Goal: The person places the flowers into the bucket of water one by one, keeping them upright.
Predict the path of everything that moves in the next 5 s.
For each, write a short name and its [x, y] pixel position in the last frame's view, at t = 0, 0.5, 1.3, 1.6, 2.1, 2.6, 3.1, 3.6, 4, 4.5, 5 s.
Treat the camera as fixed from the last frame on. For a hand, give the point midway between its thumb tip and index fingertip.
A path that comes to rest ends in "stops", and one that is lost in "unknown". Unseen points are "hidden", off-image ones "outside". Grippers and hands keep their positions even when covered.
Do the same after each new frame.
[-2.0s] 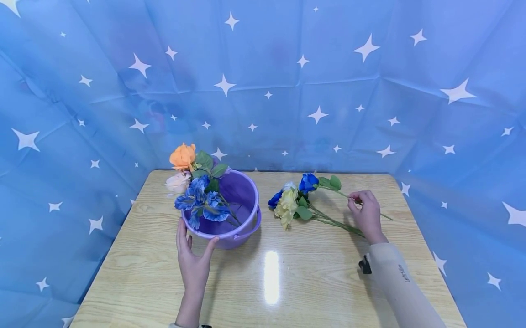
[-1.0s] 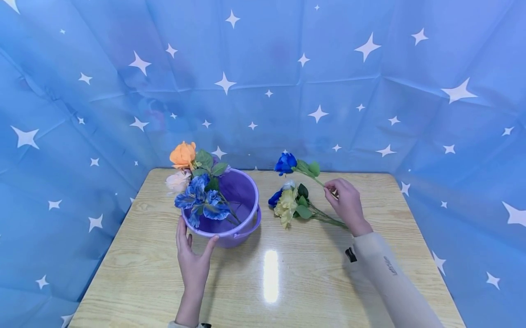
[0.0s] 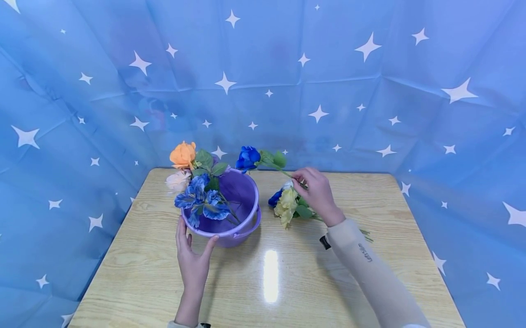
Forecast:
blue rose with open bloom: [249, 159] [232, 163] [205, 169] [189, 163] [161, 147] [154, 154] [159, 160] [169, 164] [174, 172] [187, 186] [187, 186]
right hand: [299, 178] [286, 178] [261, 173] [249, 170] [228, 162] [221, 170] [222, 177] [223, 183] [225, 187] [235, 185] [255, 182]

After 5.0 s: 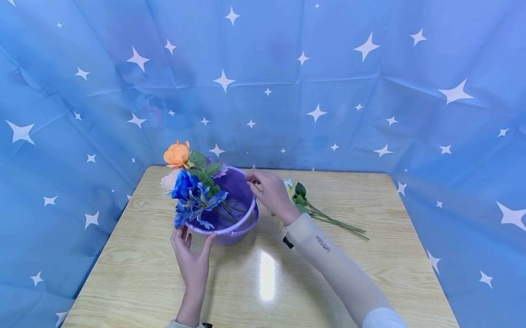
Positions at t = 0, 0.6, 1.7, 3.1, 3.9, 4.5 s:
white rose: [288, 183] [288, 183] [288, 183] [288, 183] [288, 181] [288, 168]
left hand: [204, 228] [211, 233] [210, 230] [196, 209] [198, 208] [200, 208]
right hand: [253, 181] [289, 179] [335, 200] [331, 214] [331, 213] [332, 204]

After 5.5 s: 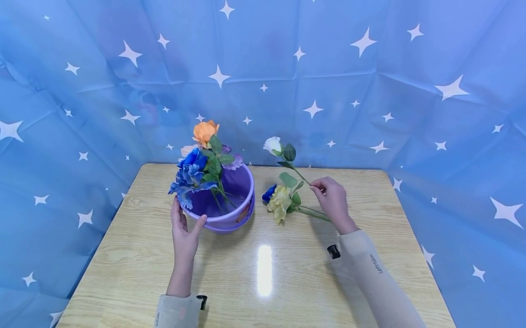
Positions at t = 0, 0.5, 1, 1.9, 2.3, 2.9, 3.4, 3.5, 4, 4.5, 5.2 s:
white rose: [273, 146] [249, 131] [214, 115] [149, 86] [164, 95] [184, 122] [184, 130] [185, 131] [206, 139] stops
right hand: [317, 186] [296, 176] [269, 162] [220, 148] [217, 157] [226, 176] [226, 180] [226, 180] [229, 179] [242, 174] [282, 174]

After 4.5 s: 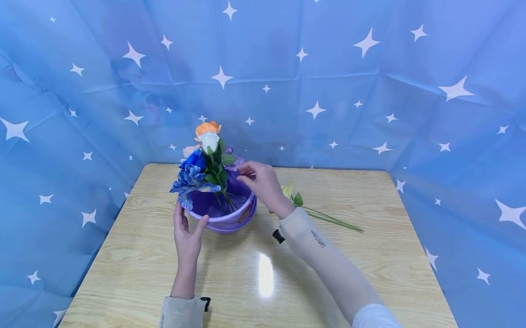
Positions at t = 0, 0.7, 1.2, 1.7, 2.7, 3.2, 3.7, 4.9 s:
pale yellow flower: [287, 191] [287, 191] [287, 191] [287, 191] [282, 197] [282, 180] [278, 162] [235, 110]
right hand: [244, 174] [284, 174] [311, 189] [322, 203] [321, 210] [318, 198] [312, 186] [267, 150]

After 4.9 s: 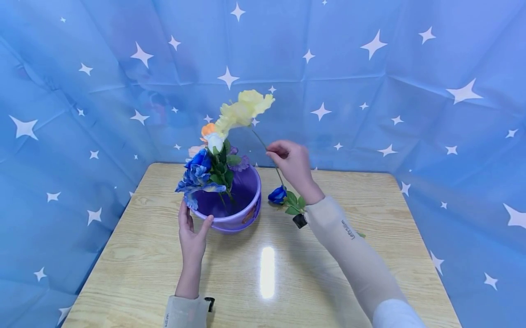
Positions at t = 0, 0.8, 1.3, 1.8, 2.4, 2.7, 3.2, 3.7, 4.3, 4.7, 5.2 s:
pale yellow flower: [244, 110] [196, 104] [192, 120] [197, 138] [201, 151] stops
right hand: [273, 151] [234, 144] [232, 155] [235, 168] [248, 177] [265, 175] [299, 181] [319, 199] [323, 213] [322, 217] [321, 219]

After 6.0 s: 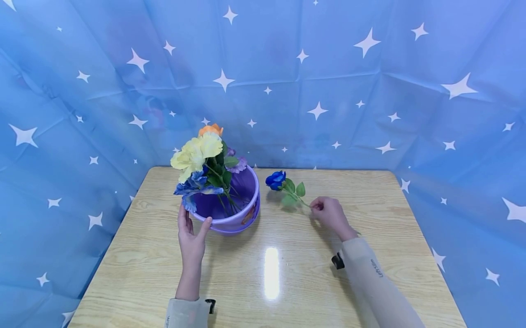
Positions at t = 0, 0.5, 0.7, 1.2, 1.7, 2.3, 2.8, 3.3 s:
blue rose with narrow bloom: [276, 180] [268, 161] [263, 152] [241, 135] [204, 122] [150, 130] [140, 139] [139, 136]
right hand: [318, 209] [311, 193] [306, 186] [288, 171] [261, 160] [223, 162] [212, 171] [210, 170]

